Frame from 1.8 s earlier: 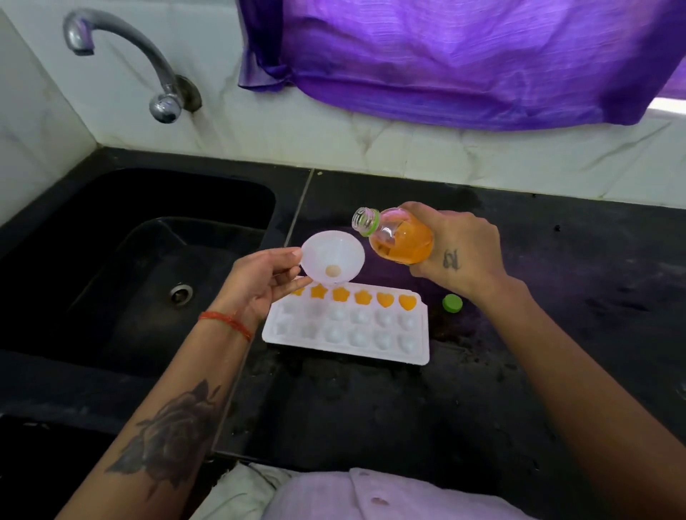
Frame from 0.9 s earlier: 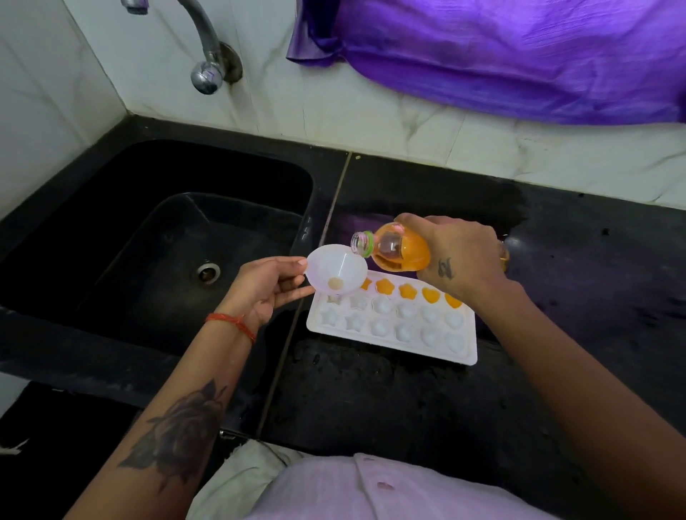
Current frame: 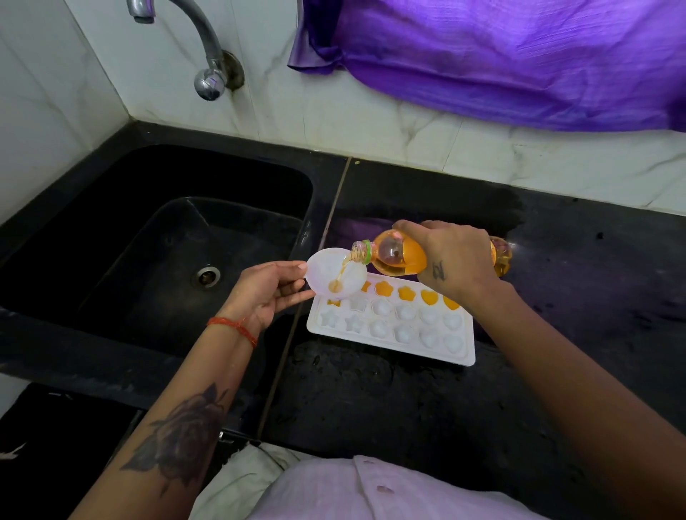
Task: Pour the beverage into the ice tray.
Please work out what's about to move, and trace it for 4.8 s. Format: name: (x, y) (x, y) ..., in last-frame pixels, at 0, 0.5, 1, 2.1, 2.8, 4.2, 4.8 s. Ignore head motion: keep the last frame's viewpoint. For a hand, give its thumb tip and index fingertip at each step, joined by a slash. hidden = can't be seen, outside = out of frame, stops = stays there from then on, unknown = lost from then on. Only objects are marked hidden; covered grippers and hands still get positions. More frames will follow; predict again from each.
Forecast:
orange drink bottle: (429, 254) (438, 255) (459, 264) (485, 277) (484, 276) (521, 290) (546, 304)
white plastic funnel: (336, 273) (352, 267) (362, 276) (391, 284) (394, 276) (428, 281) (442, 291)
left hand: (306, 273)/(308, 267) (319, 266)/(321, 261) (331, 275)/(334, 270) (361, 280)/(365, 276) (362, 272)/(366, 268) (395, 276)/(400, 271) (410, 284)/(414, 279)
right hand: (411, 259)/(396, 219) (425, 261)/(415, 214) (439, 267)/(424, 224) (461, 277)/(451, 235) (461, 283)/(459, 233) (502, 291)/(496, 247) (525, 299)/(512, 257)

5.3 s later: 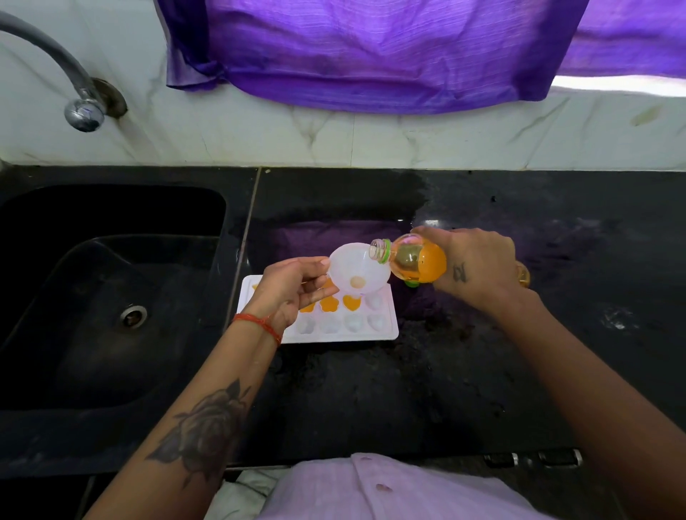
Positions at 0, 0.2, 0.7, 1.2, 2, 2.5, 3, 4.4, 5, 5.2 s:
orange drink bottle: (438, 262) (447, 261) (468, 272) (461, 267) (356, 267) (327, 282) (337, 283) (366, 288) (364, 286) (361, 286)
white plastic funnel: (358, 269) (368, 269) (379, 274) (379, 273) (275, 285) (244, 303) (245, 305) (272, 302) stops
left hand: (327, 270)/(330, 265) (338, 269)/(341, 265) (349, 273)/(350, 270) (349, 271)/(350, 268) (240, 292)/(243, 286) (210, 309)/(213, 303) (213, 311)/(215, 306) (240, 308)/(242, 303) stops
right hand: (422, 265)/(411, 222) (428, 261)/(420, 221) (449, 270)/(434, 233) (446, 267)/(434, 227) (347, 289)/(325, 231) (319, 295)/(293, 248) (325, 283)/(295, 249) (353, 288)/(323, 253) (350, 288)/(321, 250) (355, 292)/(325, 252)

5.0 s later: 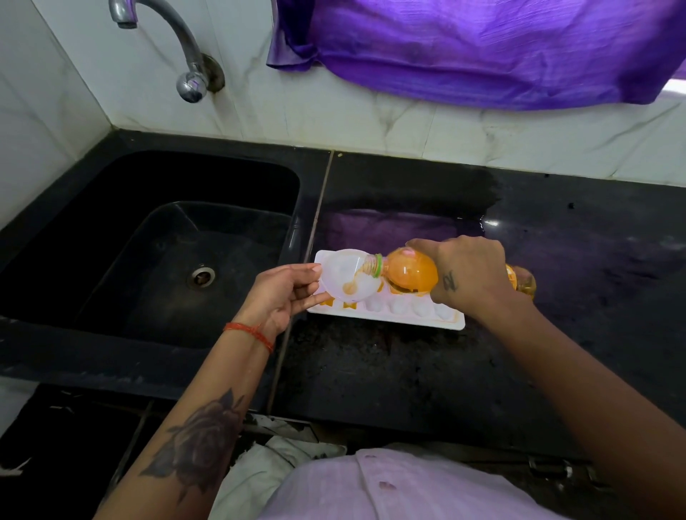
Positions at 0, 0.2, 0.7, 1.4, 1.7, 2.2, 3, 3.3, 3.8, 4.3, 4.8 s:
orange drink bottle: (442, 272) (439, 272) (466, 278) (470, 279) (477, 277) (505, 291) (508, 286) (525, 296) (539, 298) (537, 295) (549, 295)
white plastic funnel: (350, 276) (353, 273) (375, 278) (379, 277) (390, 272) (409, 282) (417, 274) (432, 281) (438, 283) (436, 281) (456, 279)
left hand: (320, 276)/(322, 271) (322, 273)/(323, 268) (345, 277)/(346, 271) (348, 276)/(349, 271) (357, 270)/(359, 266) (377, 277)/(378, 272) (383, 267)/(386, 264) (399, 272)/(399, 269) (404, 274)/(405, 271) (403, 273)/(403, 270) (420, 271)/(423, 268)
right hand: (426, 273)/(403, 233) (432, 277)/(407, 234) (447, 275)/(428, 236) (447, 276)/(433, 237) (457, 275)/(446, 239) (478, 283)/(465, 248) (480, 281)/(477, 248) (494, 290)/(491, 254) (508, 292)/(499, 247) (507, 288)/(497, 245) (520, 288)/(519, 251)

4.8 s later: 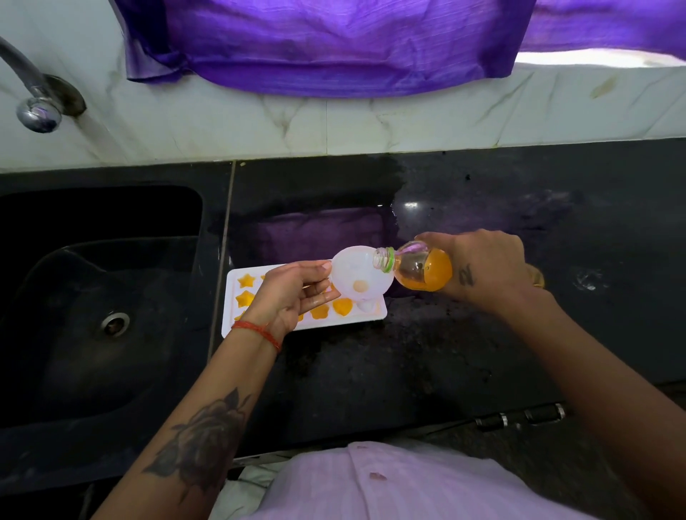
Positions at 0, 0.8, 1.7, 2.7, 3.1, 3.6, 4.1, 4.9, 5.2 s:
orange drink bottle: (448, 269) (463, 273) (400, 193) (327, 178) (327, 178) (328, 180) (328, 180) (325, 178) (330, 178)
white plastic funnel: (361, 273) (368, 276) (329, 245) (269, 202) (260, 206) stops
green bottle cap: hidden (396, 257) (396, 257) (396, 257) (382, 205) (356, 113) (322, 117) (319, 118) (327, 114)
left hand: (330, 271)/(332, 268) (339, 273)/(339, 269) (295, 251)/(299, 247) (257, 210)/(243, 201) (349, 182)/(298, 130) (349, 178)/(314, 135) (348, 178)/(311, 133) (346, 178)/(311, 133) (350, 180)/(316, 130)
right hand: (423, 268)/(415, 232) (437, 274)/(422, 234) (380, 214)/(387, 155) (336, 206)/(354, 167) (392, 267)/(371, 248) (349, 133)/(347, 106) (325, 112)/(305, 109) (317, 128)/(310, 111) (312, 122)/(335, 115)

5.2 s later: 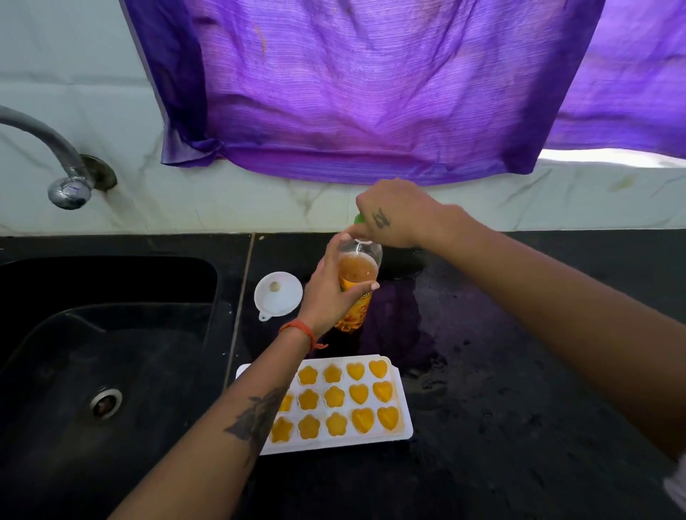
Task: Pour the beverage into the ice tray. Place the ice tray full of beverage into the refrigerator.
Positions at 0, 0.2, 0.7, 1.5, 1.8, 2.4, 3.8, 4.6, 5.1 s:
orange drink bottle: (356, 276) (352, 276) (352, 276) (353, 275) (350, 283) (352, 275) (369, 211) stops
white plastic funnel: (278, 294) (278, 294) (278, 294) (278, 294) (278, 294) hidden (285, 287) (291, 248) (289, 254)
green bottle cap: (359, 220) (355, 222) (356, 224) (357, 220) (357, 221) (358, 224) (375, 162) stops
left hand: (377, 279)/(344, 227) (373, 278)/(343, 228) (373, 279)/(341, 231) (373, 280)/(339, 226) (372, 280)/(339, 229) (344, 323)/(340, 282) (288, 275)/(287, 274) (290, 234)/(282, 228) (242, 360)/(233, 348)
right hand: (342, 225)/(365, 215) (352, 226)/(346, 208) (352, 229)/(340, 208) (339, 217)/(349, 206) (333, 217)/(361, 226) (341, 306)/(358, 263) (370, 320)/(367, 304) (384, 359)/(376, 357) (365, 362)/(361, 340)

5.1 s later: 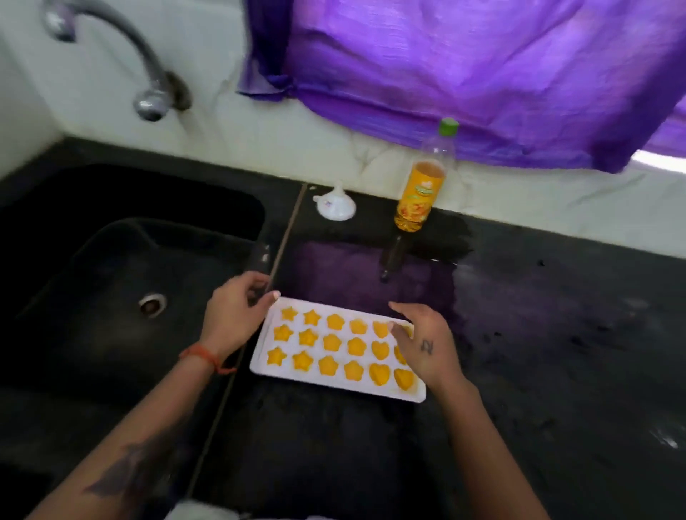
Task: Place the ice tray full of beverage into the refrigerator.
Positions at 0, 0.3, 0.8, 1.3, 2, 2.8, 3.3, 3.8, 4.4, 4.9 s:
left hand: (276, 294)/(268, 282) (161, 436)/(147, 419) outside unknown
right hand: (391, 323)/(391, 303) (278, 365)/(270, 338) outside outside unknown

